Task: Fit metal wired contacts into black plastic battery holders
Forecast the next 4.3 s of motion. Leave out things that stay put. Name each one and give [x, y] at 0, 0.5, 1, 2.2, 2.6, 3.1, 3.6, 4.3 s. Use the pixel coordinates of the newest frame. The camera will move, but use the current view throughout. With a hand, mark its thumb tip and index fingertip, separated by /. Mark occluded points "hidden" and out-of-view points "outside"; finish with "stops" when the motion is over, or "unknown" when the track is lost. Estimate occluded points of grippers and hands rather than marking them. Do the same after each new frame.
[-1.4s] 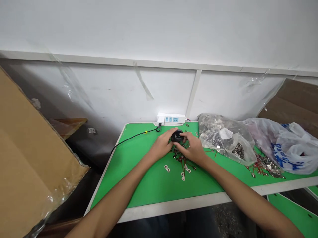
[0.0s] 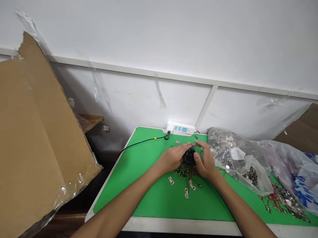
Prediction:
black plastic battery holder: [190, 156] [190, 158] [191, 158] [196, 159] [186, 144] [182, 143] [184, 144] [186, 146]
left hand: [183, 156]/[193, 147] [184, 156]/[194, 148] [183, 157]/[194, 148] [190, 156]/[201, 148] [181, 146]/[189, 135] [177, 144]/[184, 134] [179, 146]/[186, 137] [181, 149]/[187, 140]
right hand: [195, 154]/[195, 143] [202, 152]/[195, 142] [198, 154]/[192, 144] [207, 151]/[198, 141] [199, 144]/[198, 141] [185, 159]/[179, 155] [192, 162]/[189, 162] [194, 155]/[190, 154]

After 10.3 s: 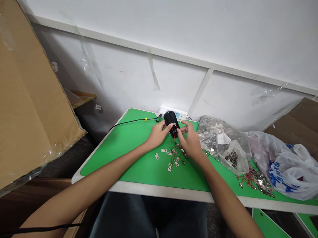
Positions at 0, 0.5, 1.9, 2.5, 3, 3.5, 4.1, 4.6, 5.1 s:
black plastic battery holder: [172, 124] [172, 124] [172, 125] [175, 124] [177, 127] [177, 129] [179, 130] [179, 130] [178, 132]
metal contact with red wire: [174, 128] [175, 128] [174, 128] [178, 129] [179, 133] hidden hidden hidden hidden
left hand: [173, 124]/[172, 125] [173, 125]/[172, 126] [173, 126]/[172, 126] [174, 129]/[175, 120] [174, 132]/[178, 122] [174, 134]/[181, 124] stops
right hand: [179, 131]/[180, 122] [178, 131]/[180, 123] [178, 131]/[180, 123] [179, 127]/[179, 127] [179, 127]/[179, 129] [178, 129]/[179, 131] [177, 131]/[179, 134] [178, 131]/[177, 130] [177, 133]/[177, 132]

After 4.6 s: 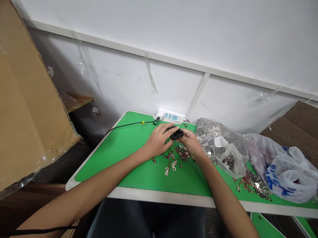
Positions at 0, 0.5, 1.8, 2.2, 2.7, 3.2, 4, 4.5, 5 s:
left hand: [171, 139]/[179, 128] [171, 139]/[178, 129] [174, 141]/[176, 123] [175, 141]/[176, 126] [177, 141]/[176, 127] [176, 142]/[176, 128] [176, 143]/[177, 129] [175, 141]/[175, 128] [176, 140]/[170, 127]
right hand: [175, 135]/[175, 133] [175, 137]/[174, 136] [178, 131]/[178, 132] [179, 129]/[180, 129] [177, 131]/[177, 134] [177, 132]/[176, 135] [176, 133]/[177, 135] [184, 128]/[184, 131] [178, 129]/[178, 132]

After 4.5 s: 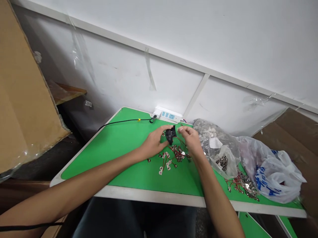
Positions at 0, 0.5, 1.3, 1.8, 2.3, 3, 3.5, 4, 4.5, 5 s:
metal contact with red wire: [179, 131] [174, 130] [172, 132] [172, 133] hidden hidden hidden hidden hidden hidden
right hand: [181, 128]/[180, 131] [175, 129]/[174, 132] [173, 130]/[172, 134] [172, 131]/[171, 134] [174, 130]/[173, 134] [173, 133]/[173, 137] [173, 132]/[172, 134] stops

